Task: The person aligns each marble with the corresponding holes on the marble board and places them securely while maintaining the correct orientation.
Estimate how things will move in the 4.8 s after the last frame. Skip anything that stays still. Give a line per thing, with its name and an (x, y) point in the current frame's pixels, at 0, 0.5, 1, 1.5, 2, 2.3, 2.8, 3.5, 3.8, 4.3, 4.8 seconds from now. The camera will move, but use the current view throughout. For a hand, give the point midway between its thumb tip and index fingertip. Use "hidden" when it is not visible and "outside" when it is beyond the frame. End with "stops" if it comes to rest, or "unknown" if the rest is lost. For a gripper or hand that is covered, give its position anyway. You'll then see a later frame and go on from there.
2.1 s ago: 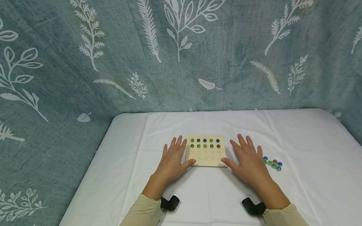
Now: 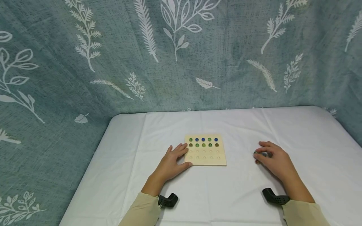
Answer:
green glass marble: (255, 153) (255, 153) (255, 153) (244, 147) (225, 146) (221, 146) (219, 148) (218, 150) stops
right hand: (256, 151) (256, 151) (256, 150) (245, 145) (228, 145) (223, 145) (221, 147) stops

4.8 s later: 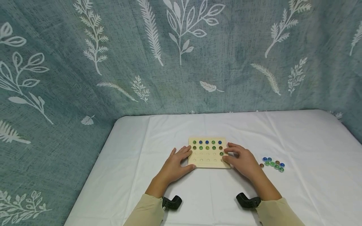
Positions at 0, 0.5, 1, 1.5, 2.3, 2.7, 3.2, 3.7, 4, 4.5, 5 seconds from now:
red-brown glass marble: (262, 166) (262, 166) (262, 166) (262, 166) (261, 165) (261, 165) (261, 165) (261, 165) (261, 165) (262, 164) (252, 156)
right hand: (226, 152) (236, 156) (263, 155) (262, 159) (260, 163) (260, 163) unknown

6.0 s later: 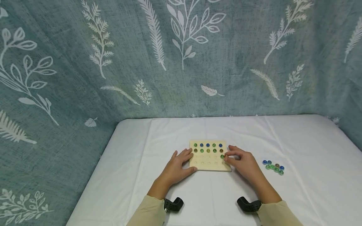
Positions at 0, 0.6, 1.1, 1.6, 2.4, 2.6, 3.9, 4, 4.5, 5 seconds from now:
right hand: (227, 155) (225, 160) (225, 162) (225, 162) (225, 162) (226, 161) (265, 156) (266, 157) (265, 160) (264, 162)

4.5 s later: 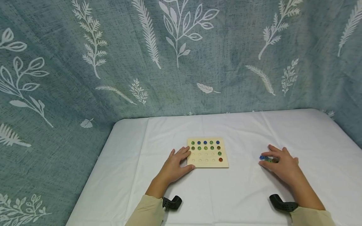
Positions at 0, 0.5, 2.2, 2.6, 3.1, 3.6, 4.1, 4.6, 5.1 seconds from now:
blue glass marble: (261, 158) (261, 159) (260, 155) (242, 151) (219, 149) (215, 150) (213, 152) stops
right hand: (261, 156) (261, 158) (260, 154) (243, 149) (222, 148) (217, 149) (215, 151) stops

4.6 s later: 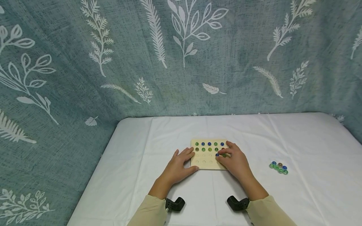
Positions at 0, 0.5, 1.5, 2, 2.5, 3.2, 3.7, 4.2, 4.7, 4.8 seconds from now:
right hand: (220, 154) (220, 154) (235, 149) (266, 150) (276, 154) (271, 159) (270, 161) (270, 160) (274, 157) (274, 158)

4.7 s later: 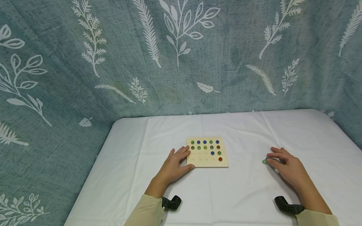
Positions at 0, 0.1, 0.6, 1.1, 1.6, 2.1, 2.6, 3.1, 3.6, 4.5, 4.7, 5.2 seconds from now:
green glass marble: (265, 161) (265, 161) (265, 161) (264, 162) (264, 161) (263, 161) (262, 159) (248, 152) (226, 148) (206, 151) stops
right hand: (267, 154) (267, 154) (266, 155) (264, 159) (264, 159) (263, 159) (262, 157) (249, 150) (227, 147) (208, 149) stops

